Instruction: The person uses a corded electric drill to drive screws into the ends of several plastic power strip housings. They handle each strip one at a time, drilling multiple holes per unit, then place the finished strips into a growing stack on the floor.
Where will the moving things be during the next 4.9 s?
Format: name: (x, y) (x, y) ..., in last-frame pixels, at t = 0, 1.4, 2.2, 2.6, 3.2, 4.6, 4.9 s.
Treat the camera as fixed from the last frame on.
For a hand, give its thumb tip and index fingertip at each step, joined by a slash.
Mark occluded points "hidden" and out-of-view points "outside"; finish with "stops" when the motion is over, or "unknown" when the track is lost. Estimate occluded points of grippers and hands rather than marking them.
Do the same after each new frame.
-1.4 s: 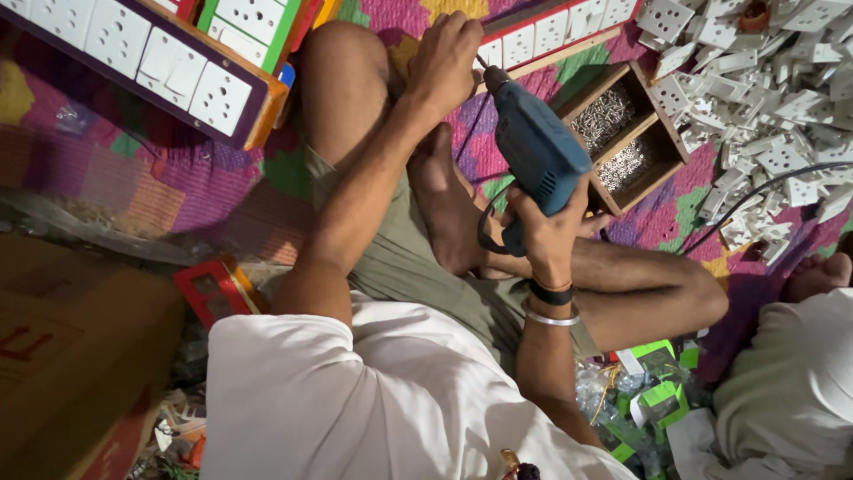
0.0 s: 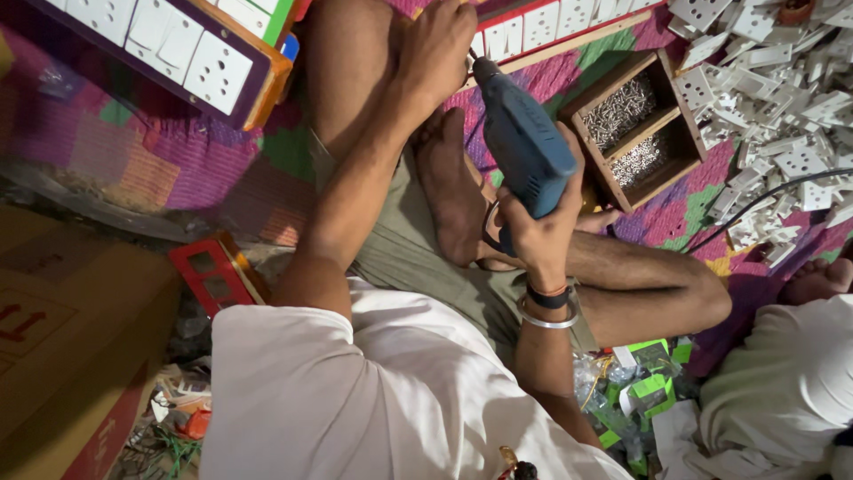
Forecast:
blue corded electric drill: (525, 139) (701, 203) (692, 200) (693, 177) (693, 170) (671, 167) (667, 179)
red power strip faceplate with white sockets: (533, 29) outside (574, 3) (577, 17) (580, 17) (575, 10) (584, 15)
wooden power strip base: (553, 49) (613, 56) (608, 70) (617, 87) (623, 80) (619, 74) (624, 82)
left hand: (451, 47)/(464, 23) outside (549, 64)/outside (580, 54)/outside (627, 23)/outside (609, 20)/outside (595, 27)/outside
right hand: (504, 189)/(560, 130) (679, 237)/(666, 208) (669, 231)/(663, 200) (662, 205)/(680, 179) (659, 199)/(682, 172) (639, 196)/(663, 173) (639, 207)/(662, 178)

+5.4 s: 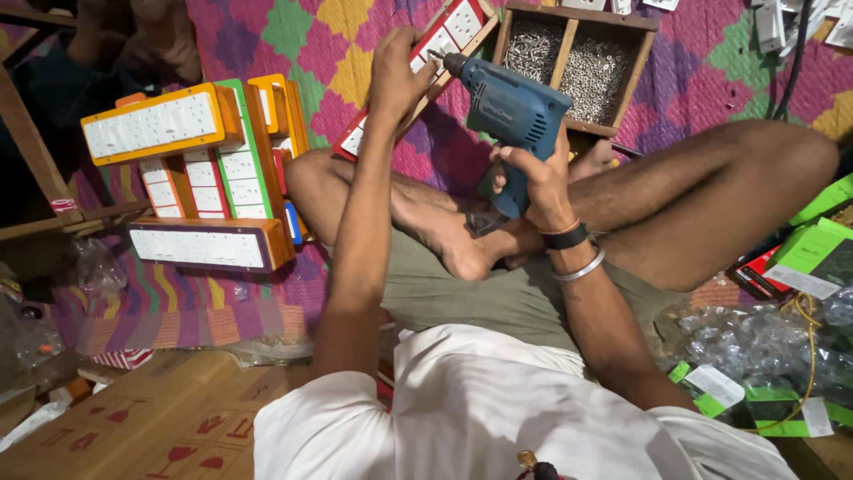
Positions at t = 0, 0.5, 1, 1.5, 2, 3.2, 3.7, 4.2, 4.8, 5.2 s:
blue corded electric drill: (514, 109) (512, 111) (503, 120) (499, 125) (501, 126) (464, 144) (439, 162) (424, 160) stops
red power strip faceplate with white sockets: (413, 73) (416, 77) (414, 71) (418, 75) (418, 75) (416, 82) (402, 102) stops
wooden power strip base: (431, 91) (432, 99) (433, 91) (436, 88) (435, 94) (429, 94) (406, 112) (393, 113) stops
left hand: (433, 63)/(422, 42) (429, 76)/(424, 43) (419, 74)/(409, 58) (420, 76)/(412, 59) (423, 85)/(414, 57) (405, 104)/(393, 82) (389, 128)/(374, 108) (391, 126)/(373, 105) (394, 132)/(373, 109) (394, 132)/(372, 108)
right hand: (505, 152)/(521, 115) (498, 150)/(516, 117) (493, 164)/(513, 121) (489, 167)/(510, 123) (489, 170)/(510, 124) (464, 191)/(482, 125) (442, 213)/(456, 137) (429, 209)/(437, 139) stops

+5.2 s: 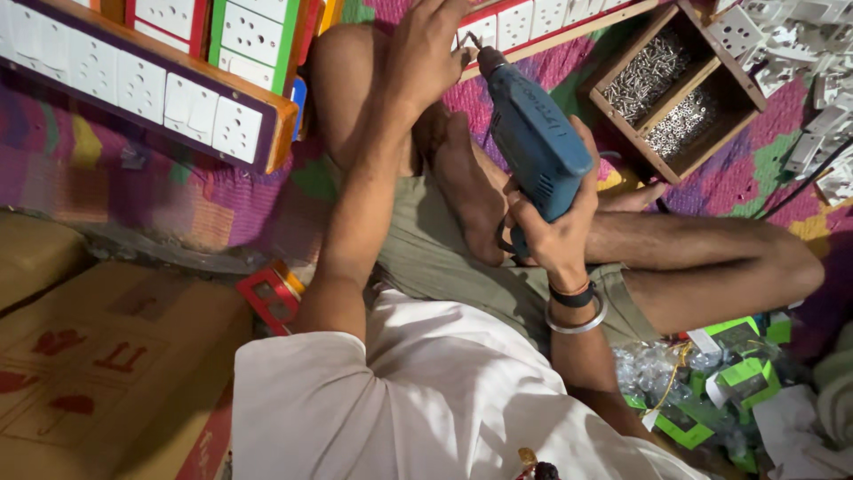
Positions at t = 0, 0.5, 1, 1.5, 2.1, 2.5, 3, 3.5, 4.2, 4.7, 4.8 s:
blue corded electric drill: (537, 133) (527, 135) (529, 132) (537, 135) (502, 145) (510, 143) (504, 145) (506, 144) (505, 143) (494, 146) (494, 147)
left hand: (472, 46)/outside (463, 49)/(469, 3) (457, 47)/(471, 4) (456, 52)/(462, 10) (436, 58)/(434, 26) (441, 61)/(433, 31) (438, 62)/(436, 31) (442, 63)/(435, 34) (437, 64)/(437, 34) (425, 56)/(434, 32) (426, 55)/(434, 32)
right hand: (514, 197)/(574, 122) (507, 195)/(561, 122) (505, 187)/(563, 111) (509, 199)/(567, 119) (490, 210)/(537, 125) (492, 208)/(542, 123) (493, 213)/(539, 126) (493, 211)/(541, 124) (493, 212)/(541, 125) (490, 212)/(526, 128) (489, 212)/(525, 127)

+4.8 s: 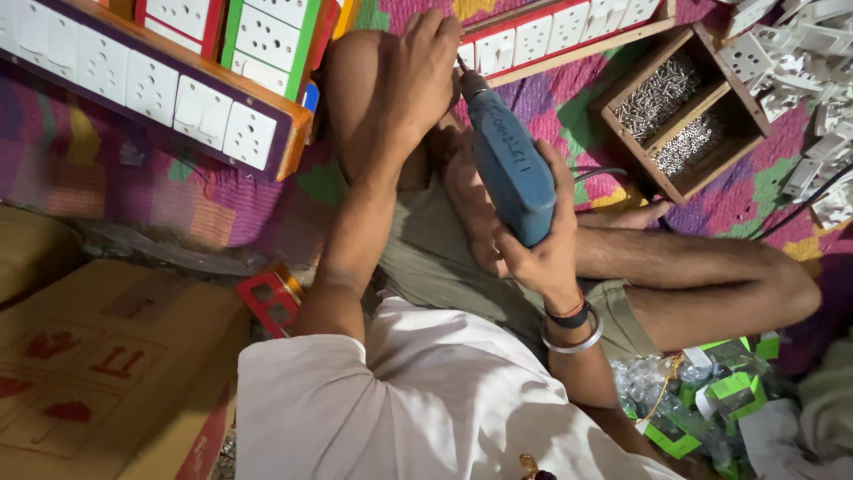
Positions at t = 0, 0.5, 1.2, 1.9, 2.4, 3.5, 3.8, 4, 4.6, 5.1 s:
blue corded electric drill: (510, 161) (534, 159) (809, 213) (777, 200) (736, 168) (743, 165) (751, 179) (752, 180) (741, 199) (778, 208)
red power strip faceplate with white sockets: (533, 39) (539, 33) (593, 3) outside outside outside outside stops
wooden power strip base: (549, 61) (553, 61) (616, 53) hidden hidden hidden (353, 39) stops
left hand: (442, 58)/(452, 35) (452, 56)/(461, 21) outside (556, 37)/outside outside unknown
right hand: (501, 226)/(545, 144) (511, 220)/(571, 138) (757, 234)/(768, 197) (732, 226)/(738, 191) (709, 200)/(693, 174) (721, 205)/(701, 178) (724, 207)/(701, 182) (719, 212)/(695, 184) (713, 225)/(695, 194) (734, 230)/(738, 195)

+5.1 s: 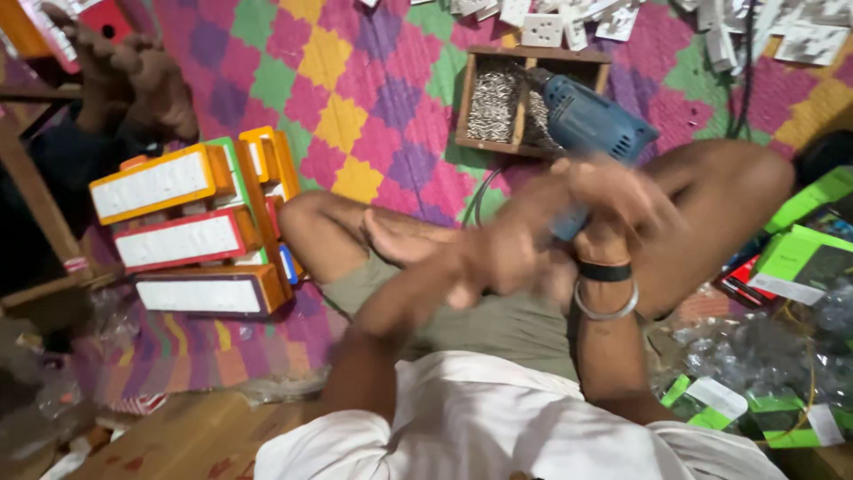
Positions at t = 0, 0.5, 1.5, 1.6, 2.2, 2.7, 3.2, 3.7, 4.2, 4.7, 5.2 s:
blue corded electric drill: (594, 124) (589, 133) (565, 132) (576, 130) (679, 108) (574, 124) (424, 142) (411, 142) stops
wooden two-compartment screw box: (526, 104) (540, 99) (581, 75) stops
left hand: (566, 244)/(611, 194) (498, 159)/(487, 129) (471, 121)/(472, 120) (470, 118)/(469, 113) (533, 85)/(529, 74) (449, 100)/(436, 86) (402, 94)/(408, 101) (439, 86)/(422, 77) (480, 78)/(458, 42) (459, 28)/(450, 19) (334, 31)/(325, 41)
right hand: (586, 163)/(578, 135) (582, 173)/(582, 138) (568, 171)/(554, 154) (577, 170)/(564, 151) (667, 159)/(637, 135) (557, 177)/(567, 135) (431, 188)/(407, 134) (373, 110)/(358, 61) unknown

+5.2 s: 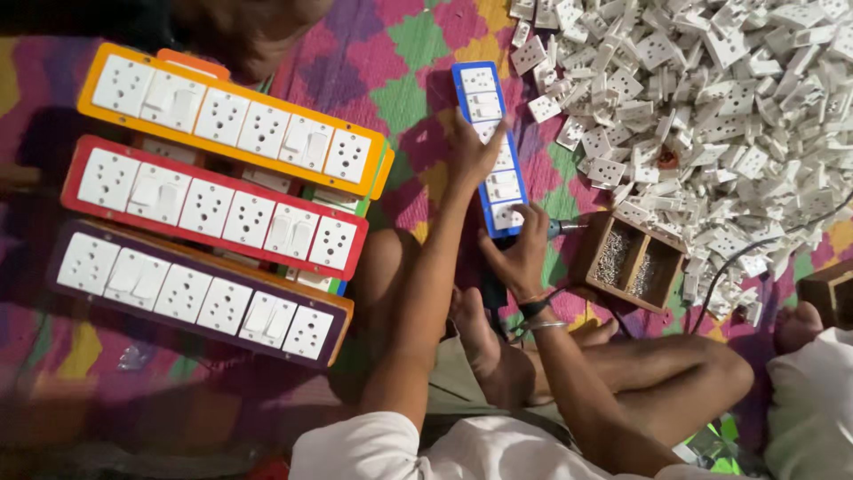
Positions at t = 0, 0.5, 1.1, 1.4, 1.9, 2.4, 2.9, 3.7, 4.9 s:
blue power strip: (489, 149) (470, 119) (463, 126) (466, 115) (462, 130) (467, 117) (462, 110) (453, 113) (453, 113)
red power strip: hidden hidden hidden hidden outside (534, 129) (509, 127) stops
yellow power strip: hidden hidden outside hidden hidden hidden hidden outside (493, 137)
left hand: (507, 112)/(460, 98) (493, 140)/(467, 78) (485, 132)/(462, 76) (488, 125)/(463, 70) (479, 134)/(460, 86) (502, 111)/(462, 82) (504, 118)/(457, 71) (517, 115)/(453, 60) (508, 148)/(465, 102)
right hand: (483, 227)/(516, 202) (487, 178)/(491, 160) outside outside outside (539, 181)/(531, 172) (531, 46)/(534, 49) outside (495, 221)/(511, 204)

